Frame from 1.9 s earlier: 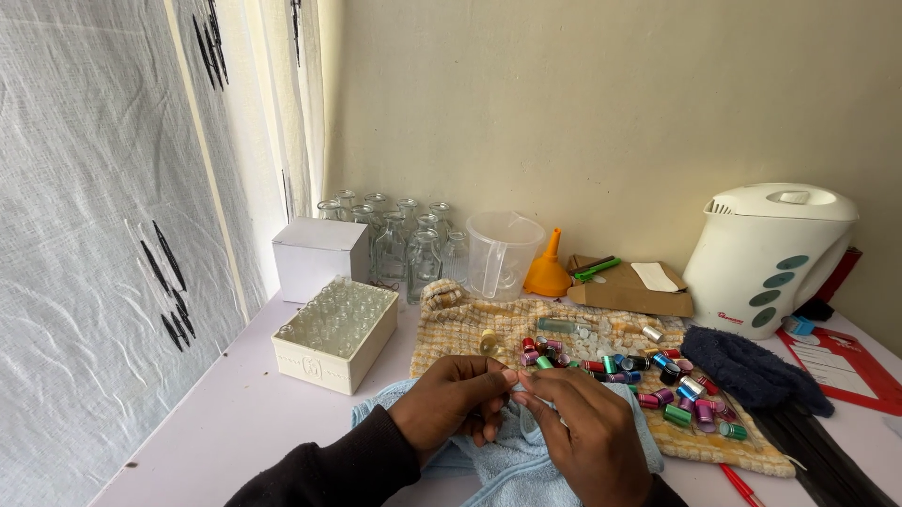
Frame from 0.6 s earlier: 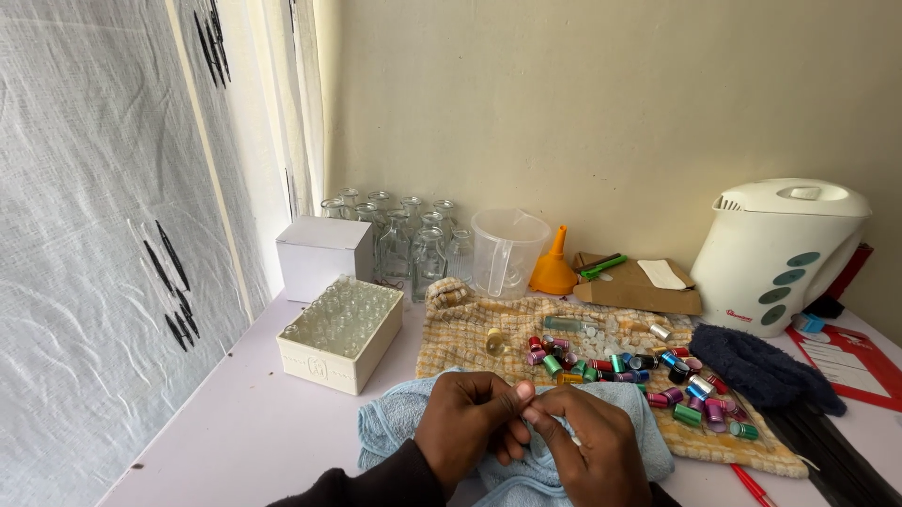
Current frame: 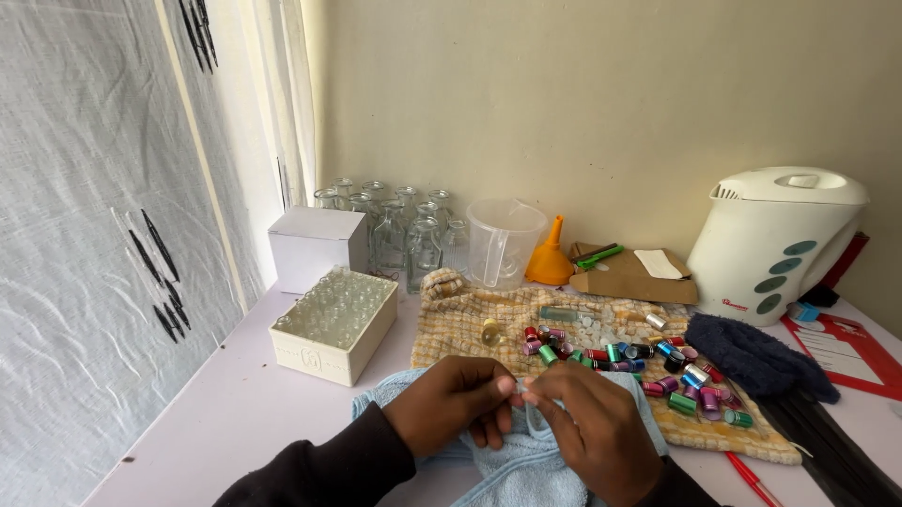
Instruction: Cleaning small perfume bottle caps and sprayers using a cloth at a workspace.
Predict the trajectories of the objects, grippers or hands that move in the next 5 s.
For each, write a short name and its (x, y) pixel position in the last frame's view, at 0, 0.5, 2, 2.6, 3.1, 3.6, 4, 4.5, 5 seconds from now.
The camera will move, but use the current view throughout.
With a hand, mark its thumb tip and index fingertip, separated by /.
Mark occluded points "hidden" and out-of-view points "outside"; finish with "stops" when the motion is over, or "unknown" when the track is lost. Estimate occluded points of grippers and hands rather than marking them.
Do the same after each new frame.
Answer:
light blue cloth: (514, 451) (504, 403) (512, 463) (514, 463) (511, 464) (514, 463) (514, 467) (518, 456) (523, 457)
small clear plastic cap: (519, 387) (517, 403) (516, 401) (524, 408) (521, 405) (529, 405) stops
left hand: (514, 381)/(514, 407) (493, 414)/(515, 407) (530, 410)/(524, 418) (525, 397)/(522, 421) (520, 390)/(524, 434) (523, 400)/(514, 436) (523, 407)/(528, 440) (519, 416)/(523, 445) (517, 424)/(513, 422)
right hand: (534, 394)/(533, 393) (522, 415)/(527, 416) (536, 418)/(528, 415) (535, 414)/(531, 412) (536, 413)/(531, 408) (541, 410)/(541, 407) (539, 419)/(537, 415) (533, 418)/(530, 431) (533, 406)/(544, 421)

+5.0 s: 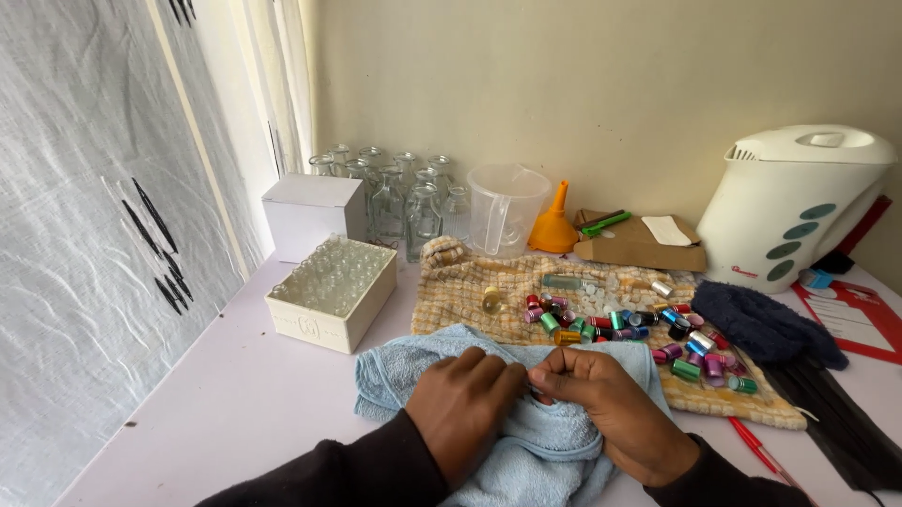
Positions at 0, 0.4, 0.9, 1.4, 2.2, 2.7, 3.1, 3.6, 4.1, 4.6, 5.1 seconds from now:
left hand: (515, 390)/(511, 389) (521, 366)/(523, 395) (514, 393)/(506, 423) (497, 401)/(518, 407) (511, 383)/(519, 374) (513, 386)/(520, 378) (515, 387)/(523, 409) (499, 392)/(522, 386) (519, 381)/(523, 345) (516, 364)/(516, 404) (507, 385)/(503, 403)
right hand: (532, 373)/(543, 387) (540, 375)/(541, 380) (526, 405)/(532, 409) (524, 404)/(533, 407) (531, 392)/(525, 383) (528, 391)/(530, 386) (531, 397)/(530, 408) (523, 392)/(528, 392) (529, 377)/(533, 375) (533, 384)/(537, 388) (516, 392)/(523, 398)

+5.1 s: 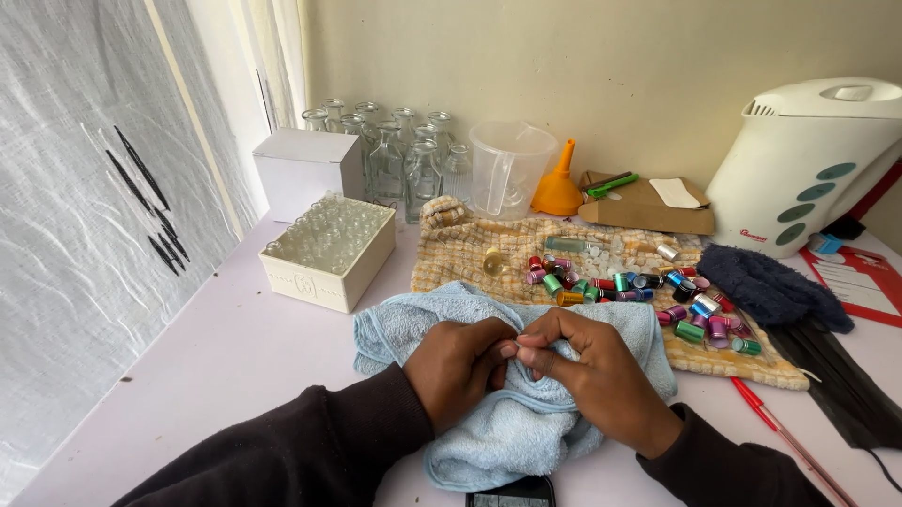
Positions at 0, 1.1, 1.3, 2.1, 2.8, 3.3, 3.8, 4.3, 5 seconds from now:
light blue cloth: (516, 390) (514, 391) (513, 388) (514, 389) (514, 389) (515, 389) (524, 385) (539, 377) (521, 386)
small clear plastic cap: (514, 345) (528, 330) (523, 328) (520, 328) (514, 338) (516, 317) (502, 317) (521, 328) (531, 310)
left hand: (511, 346)/(506, 363) (522, 328)/(517, 351) (516, 325)/(513, 349) (515, 315)/(507, 352) (492, 342)/(513, 339) (511, 320)/(500, 330) (509, 322)/(508, 318) (532, 337)/(523, 329) (526, 304)/(527, 327)
right hand: (519, 353)/(527, 359) (537, 340)/(540, 336) (534, 339)/(539, 335) (533, 343)/(537, 343) (519, 348)/(532, 351) (536, 326)/(527, 314) (590, 313)/(559, 293) (580, 313)/(602, 308) (598, 319)/(538, 337)

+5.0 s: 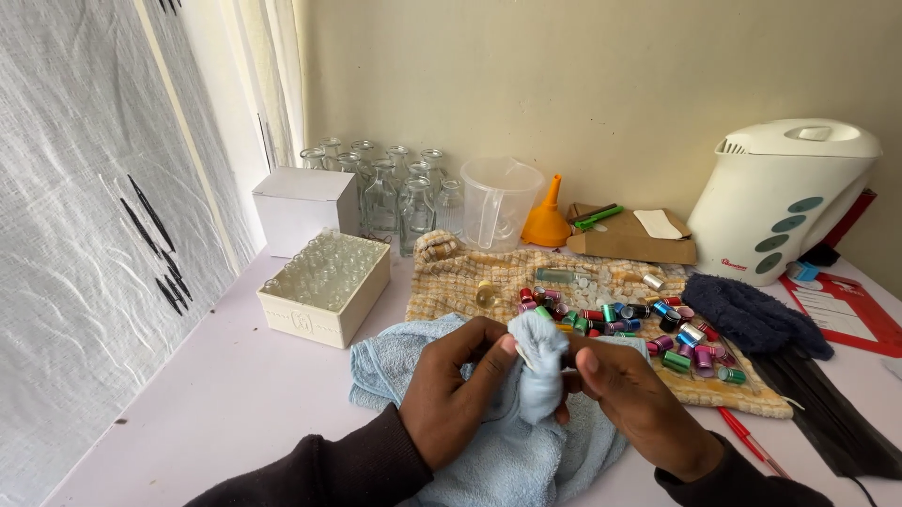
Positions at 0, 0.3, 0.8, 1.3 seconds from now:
left hand: (513, 340)/(515, 361) (523, 360)/(537, 367) (521, 356)/(463, 384) (511, 359)/(509, 378)
right hand: (581, 354)/(527, 370) (543, 371)/(530, 364) (549, 362)/(550, 372) (533, 376)/(536, 370)

